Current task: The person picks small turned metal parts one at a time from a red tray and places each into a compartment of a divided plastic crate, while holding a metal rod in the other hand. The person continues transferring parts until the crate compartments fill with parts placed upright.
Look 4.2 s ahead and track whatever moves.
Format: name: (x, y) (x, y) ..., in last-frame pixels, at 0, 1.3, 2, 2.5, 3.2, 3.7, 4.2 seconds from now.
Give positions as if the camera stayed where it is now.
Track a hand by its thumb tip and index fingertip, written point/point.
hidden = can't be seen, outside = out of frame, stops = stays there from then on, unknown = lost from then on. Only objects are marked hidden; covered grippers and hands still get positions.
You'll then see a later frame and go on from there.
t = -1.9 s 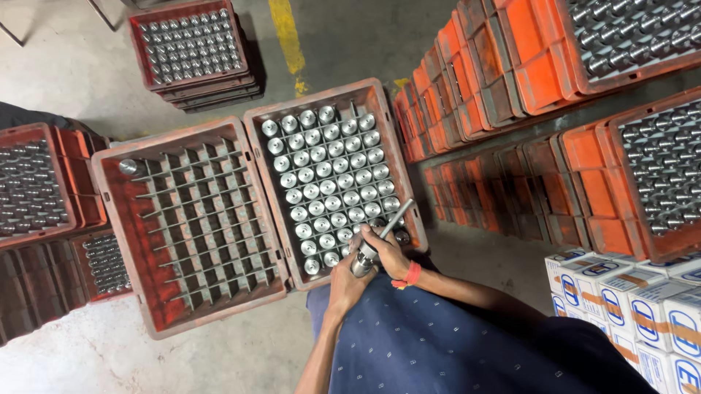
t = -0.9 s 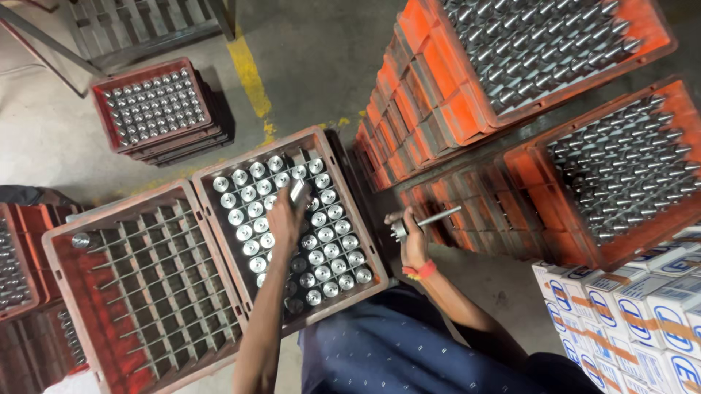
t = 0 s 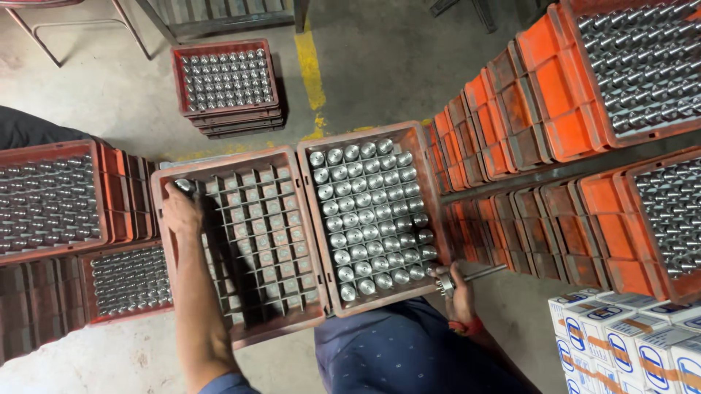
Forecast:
metal rod tool with cylindrical head: (466, 278) (423, 250) (483, 266) (420, 292) hidden hidden hidden
brownish divided crate full of parts: (372, 217) (372, 217) (372, 217) (356, 214) (357, 207) (417, 280) (452, 278)
turned metal part: (184, 186) (395, 282) (382, 219) hidden hidden hidden hidden
left hand: (200, 182)/(162, 173) (406, 290)/(388, 270) (377, 207)/(372, 201) (349, 268)/(331, 254) (363, 268)/(343, 253) (343, 297)/(317, 289) (403, 253)/(381, 240)
right hand: (455, 263)/(441, 270) (406, 241)/(397, 255) (474, 248)/(457, 252) (414, 282)/(407, 296) (351, 270)/(342, 273) (464, 293)/(468, 289) (460, 282)/(464, 274)

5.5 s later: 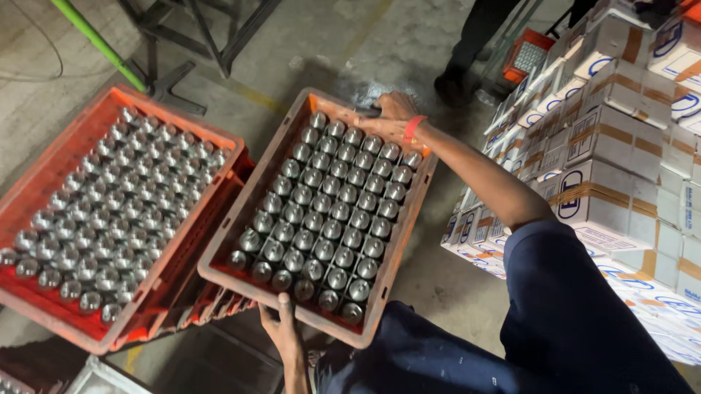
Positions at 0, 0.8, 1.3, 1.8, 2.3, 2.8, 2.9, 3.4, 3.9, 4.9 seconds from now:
metal rod tool with cylindrical head: (367, 113) (460, 248) outside outside outside (243, 385) (248, 377) outside outside outside
brownish divided crate full of parts: (320, 213) (355, 196) (355, 196) (355, 196) (355, 196) (355, 196) hidden hidden hidden hidden
left hand: (283, 296)/(264, 290) outside outside outside outside outside outside outside outside outside
right hand: (357, 123)/(377, 115) (449, 244)/(409, 236) outside outside outside outside/(238, 389) outside/(248, 384) outside outside outside

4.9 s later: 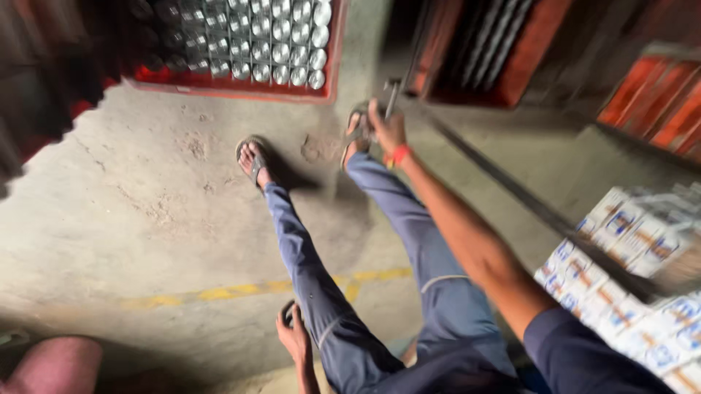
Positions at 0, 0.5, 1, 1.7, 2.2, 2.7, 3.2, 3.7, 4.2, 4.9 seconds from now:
metal rod tool with cylindrical head: (388, 107) (358, 151) (333, 186) (443, 238) (560, 292) (623, 286) (625, 277) outside outside outside
red tray of metal parts: (235, 38) (233, 56) (302, 91) (297, 278) (418, 288) (650, 201) outside outside outside outside
left hand: (293, 291)/(289, 287) (250, 279)/(244, 275) (281, 26)/outside (207, 228)/(199, 219) (276, 281)/(254, 244) outside outside outside (631, 247)/(605, 273) outside/(642, 217)
right hand: (368, 93)/(367, 115) (324, 48)/(337, 45) (311, 166)/(311, 169) (368, 300)/(371, 290) (549, 305)/(545, 272) (614, 268)/(604, 252) (623, 244)/(603, 244) (666, 287)/(637, 284) outside outside

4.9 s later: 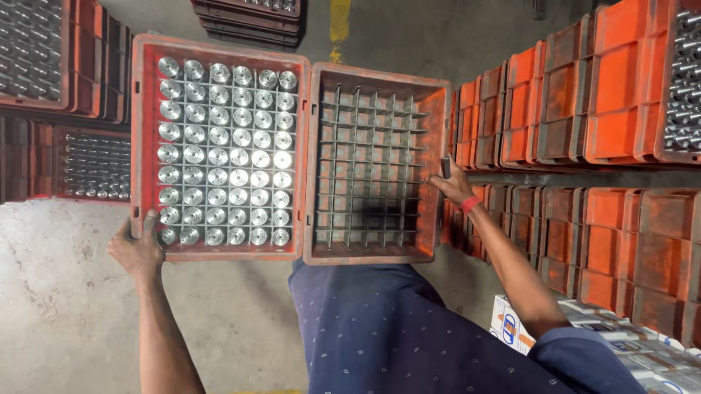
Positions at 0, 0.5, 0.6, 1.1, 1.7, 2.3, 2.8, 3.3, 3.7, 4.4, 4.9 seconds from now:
metal rod tool with cylindrical head: (446, 169) (482, 183) (477, 192) (380, 243) (371, 268) (384, 235) (386, 227) (389, 232) (381, 237) (398, 231) (407, 234)
turned metal part: (280, 236) (280, 236) (280, 236) (282, 237) (276, 243) (357, 259) (368, 257) (324, 240) stops
turned metal part: (280, 218) (280, 218) (280, 218) (280, 218) (280, 218) (280, 218) (280, 218) (280, 218) (278, 218) (365, 247) (398, 263)
left hand: (156, 200)/(140, 206) (196, 231)/(178, 221) (229, 242)/(218, 226) (275, 246)/(283, 228) (271, 260)/(275, 236) (362, 264)/(353, 253) (370, 268)/(355, 251) (304, 256)/(312, 243) (277, 227)/(265, 208) (365, 249)/(354, 244) (399, 273)/(382, 258)
right hand: (423, 175)/(430, 160) (485, 162)/(465, 161) (491, 171)/(472, 175) (379, 226)/(362, 235) (360, 254)/(347, 255) (365, 225)/(364, 215) (368, 219)/(365, 211) (376, 221)/(374, 214) (378, 220)/(364, 231) (381, 223)/(378, 215) (389, 229)/(386, 224)

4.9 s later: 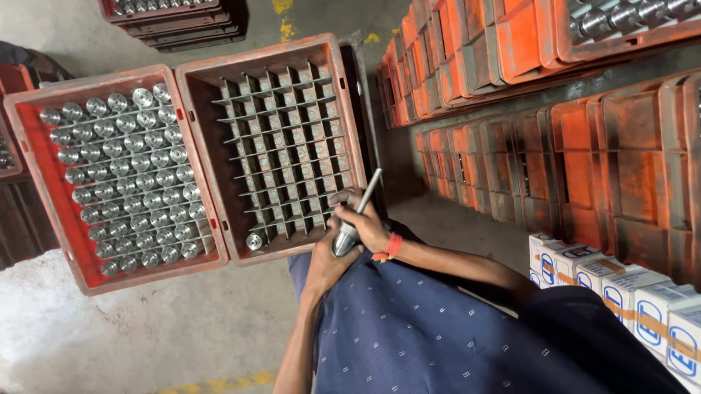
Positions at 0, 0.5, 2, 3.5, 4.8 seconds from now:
metal rod tool with cylindrical head: (359, 208) (368, 202) (331, 215) (359, 215) (380, 193)
turned metal part: (343, 243) (274, 237) stops
turned metal part: (197, 211) (197, 211) (310, 247) (296, 229) (296, 229)
turned metal part: (191, 193) (191, 193) (191, 193) (180, 203) (306, 229)
left hand: (359, 249)/(345, 236) (281, 247)/(283, 231) (325, 248)/(318, 239) (205, 209)/(182, 194) (307, 245)/(311, 229)
right hand: (339, 208)/(335, 203) (348, 196)/(348, 187) (309, 213)/(306, 206) (340, 206)/(339, 199) (362, 187)/(359, 177)

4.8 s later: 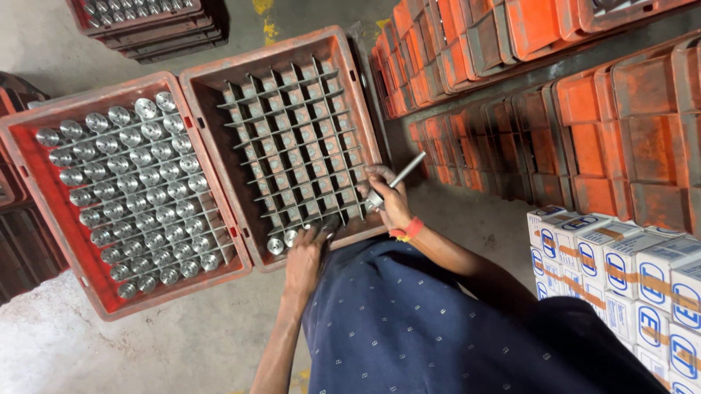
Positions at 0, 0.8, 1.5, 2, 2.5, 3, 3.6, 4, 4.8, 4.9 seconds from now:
metal rod tool with cylindrical head: (390, 185) (376, 211) (362, 203) (389, 189) (388, 202) (378, 207) (361, 210) (381, 197) (394, 203) (382, 205)
turned metal part: (197, 183) (191, 194) (343, 235) (348, 220) (352, 214) (352, 214) (352, 214) (352, 214) (352, 214) hidden
turned metal part: (189, 163) (189, 163) (189, 163) (189, 163) (189, 163) (164, 195) (344, 236) (369, 233) hidden hidden
left hand: (324, 245)/(326, 228) (211, 194)/(184, 184) (355, 237)/(340, 221) (350, 237)/(345, 213) (210, 183)/(190, 173) (191, 193)/(159, 183) (362, 238)/(346, 222) (386, 237)/(366, 222) (196, 172)/(175, 163) (196, 153)/(171, 140)
right hand: (371, 180)/(367, 171) (357, 204)/(354, 196) (339, 201)/(335, 196) (367, 185)/(364, 178) (368, 194)/(365, 187) (356, 199)/(353, 192) (338, 206)/(333, 202) (361, 198)/(354, 192) (375, 194)/(371, 185) (364, 196)/(360, 188)

